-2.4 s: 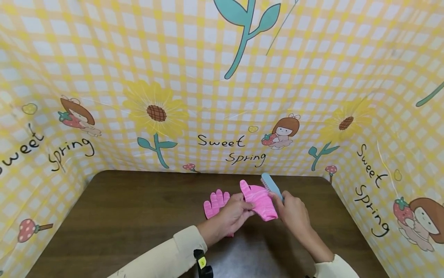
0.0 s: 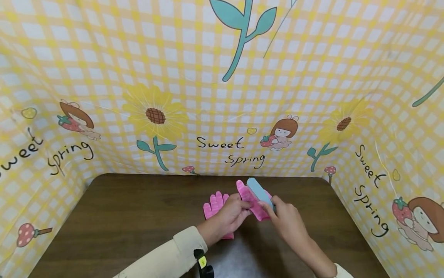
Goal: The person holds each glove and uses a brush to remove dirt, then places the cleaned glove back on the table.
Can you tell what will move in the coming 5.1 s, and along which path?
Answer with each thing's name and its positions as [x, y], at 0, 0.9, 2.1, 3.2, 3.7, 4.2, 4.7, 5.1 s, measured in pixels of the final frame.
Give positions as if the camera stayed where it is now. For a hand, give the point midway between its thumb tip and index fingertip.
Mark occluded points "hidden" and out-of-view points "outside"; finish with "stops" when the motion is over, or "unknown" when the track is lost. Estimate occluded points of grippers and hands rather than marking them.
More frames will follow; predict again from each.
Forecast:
light blue scrub brush: [262, 194] [267, 192] [277, 190] [267, 196] [270, 193] [273, 193] [279, 190] [262, 197]
right hand: [258, 206] [262, 204] [270, 200] [263, 206] [264, 204] [267, 203] [273, 199] [259, 207]

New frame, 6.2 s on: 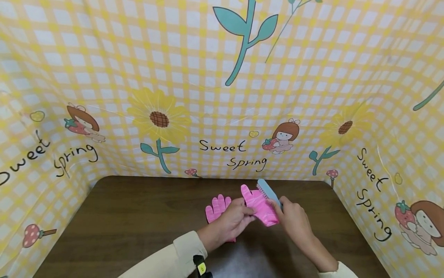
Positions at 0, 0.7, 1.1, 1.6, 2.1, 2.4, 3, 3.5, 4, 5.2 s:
light blue scrub brush: [270, 194] [274, 193] [281, 191] [266, 200] [267, 198] [268, 197] [272, 195] [280, 193] [265, 201] [271, 196]

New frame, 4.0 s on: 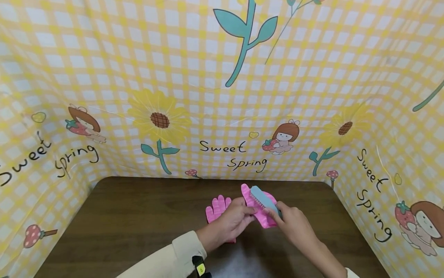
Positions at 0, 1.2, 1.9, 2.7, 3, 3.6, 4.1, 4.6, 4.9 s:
light blue scrub brush: [265, 202] [271, 196] [278, 195] [263, 201] [265, 198] [268, 197] [272, 195] [282, 189] [272, 191]
right hand: [263, 213] [268, 207] [273, 205] [262, 212] [264, 209] [266, 208] [269, 206] [271, 200] [257, 211]

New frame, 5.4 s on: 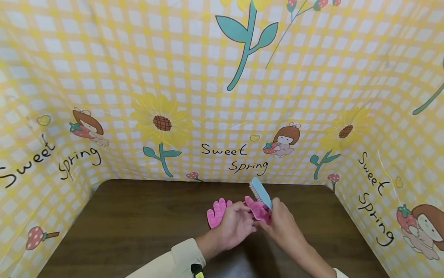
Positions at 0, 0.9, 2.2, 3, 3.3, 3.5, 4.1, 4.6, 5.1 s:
light blue scrub brush: [263, 194] [264, 198] [288, 189] [293, 192] [272, 210] [274, 210] [284, 208] [275, 212] [278, 209]
left hand: [247, 206] [253, 207] [255, 203] [251, 203] [254, 204] [256, 206] [258, 212] stops
right hand: [254, 215] [265, 213] [265, 206] [283, 205] [271, 222] [272, 223] [282, 220] [275, 224] [276, 223]

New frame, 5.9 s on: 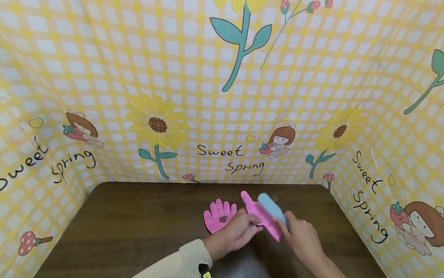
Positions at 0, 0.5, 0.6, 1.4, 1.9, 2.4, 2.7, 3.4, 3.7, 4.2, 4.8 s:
light blue scrub brush: [273, 208] [268, 209] [270, 208] [277, 205] [275, 203] [266, 209] [271, 205] [281, 202] [266, 211] [268, 210] [274, 205]
right hand: [271, 220] [267, 219] [268, 217] [274, 217] [272, 215] [265, 219] [269, 216] [276, 212] [266, 221] [268, 220] [273, 217]

